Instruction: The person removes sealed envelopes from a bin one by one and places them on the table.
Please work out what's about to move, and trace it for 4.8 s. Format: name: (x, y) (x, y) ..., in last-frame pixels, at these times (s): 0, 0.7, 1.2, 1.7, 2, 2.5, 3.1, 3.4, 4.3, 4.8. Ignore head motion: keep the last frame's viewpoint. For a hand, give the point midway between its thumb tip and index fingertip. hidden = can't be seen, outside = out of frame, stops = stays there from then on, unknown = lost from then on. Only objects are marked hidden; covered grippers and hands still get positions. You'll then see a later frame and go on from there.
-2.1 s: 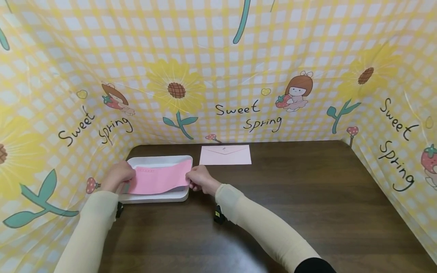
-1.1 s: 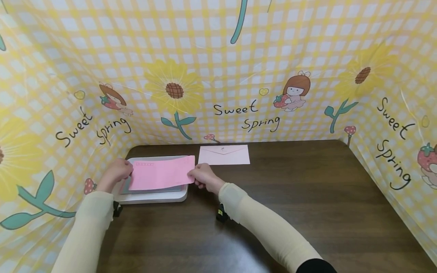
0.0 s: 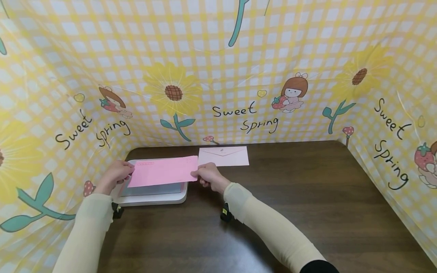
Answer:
bright pink envelope: (165, 171) (170, 169) (175, 168) (181, 166) (186, 165) (192, 166) (202, 166) (209, 165) (224, 168) (234, 170)
left hand: (128, 169) (131, 167) (130, 168) (157, 178) (168, 190) (175, 198) stops
right hand: (188, 174) (192, 173) (197, 172) (202, 171) (207, 171) (214, 171) (223, 171) (229, 171) (245, 173) (254, 176)

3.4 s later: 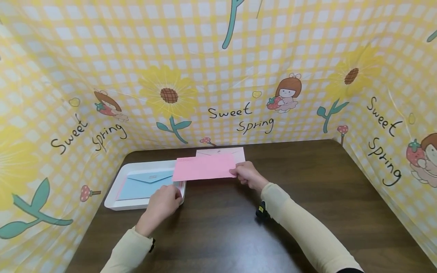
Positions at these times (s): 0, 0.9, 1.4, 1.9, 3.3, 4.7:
bright pink envelope: (206, 167) (221, 169) (231, 171) (236, 175) (237, 178) (242, 179)
right hand: (226, 172) (242, 174) (251, 176) (256, 179) (260, 178) (241, 191)

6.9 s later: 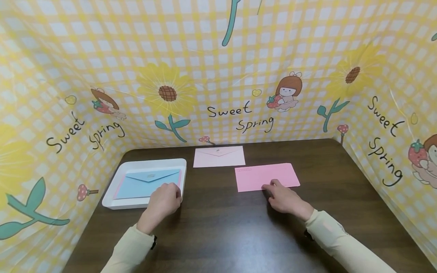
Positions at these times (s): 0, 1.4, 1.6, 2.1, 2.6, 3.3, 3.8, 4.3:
bright pink envelope: (267, 177) (278, 169) (277, 167) (275, 162) (274, 157) (273, 155) stops
right hand: (258, 192) (267, 184) (267, 182) (266, 175) (265, 171) (264, 168) stops

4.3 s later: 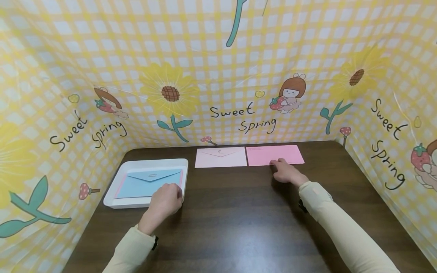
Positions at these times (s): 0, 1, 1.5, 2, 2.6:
left hand: (174, 200) (174, 200) (175, 199) (175, 199) (166, 183)
right hand: (265, 168) (262, 168) (259, 170) (254, 170) (237, 163)

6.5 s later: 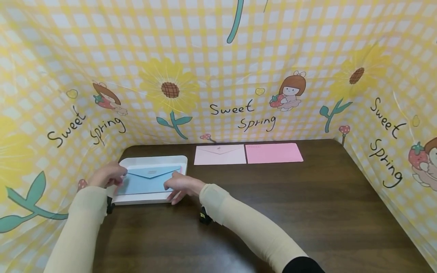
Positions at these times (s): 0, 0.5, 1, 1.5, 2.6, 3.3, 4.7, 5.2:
light blue envelope: (150, 180) (150, 180) (150, 180) (151, 178) (152, 176) (154, 176) (163, 173) (167, 174)
left hand: (118, 175) (119, 177) (120, 177) (125, 178) (121, 180) (122, 180) (131, 172) (134, 172)
right hand: (161, 184) (161, 181) (163, 179) (165, 177) (171, 169) (171, 173) (183, 174) (187, 175)

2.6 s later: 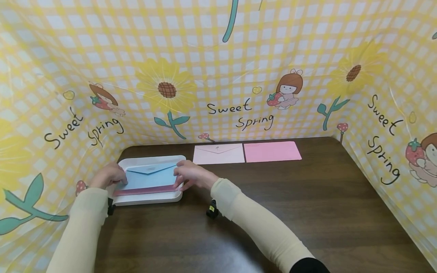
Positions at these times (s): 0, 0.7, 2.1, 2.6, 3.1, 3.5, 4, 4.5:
light blue envelope: (150, 177) (152, 176) (161, 173) (165, 174) (170, 174) (176, 172) (186, 170) (191, 170)
left hand: (120, 181) (120, 181) (129, 173) (132, 173) (137, 173) (142, 171) (145, 173) (164, 184)
right hand: (169, 169) (170, 173) (181, 174) (185, 175) (193, 175) (201, 174) (209, 172) (214, 172)

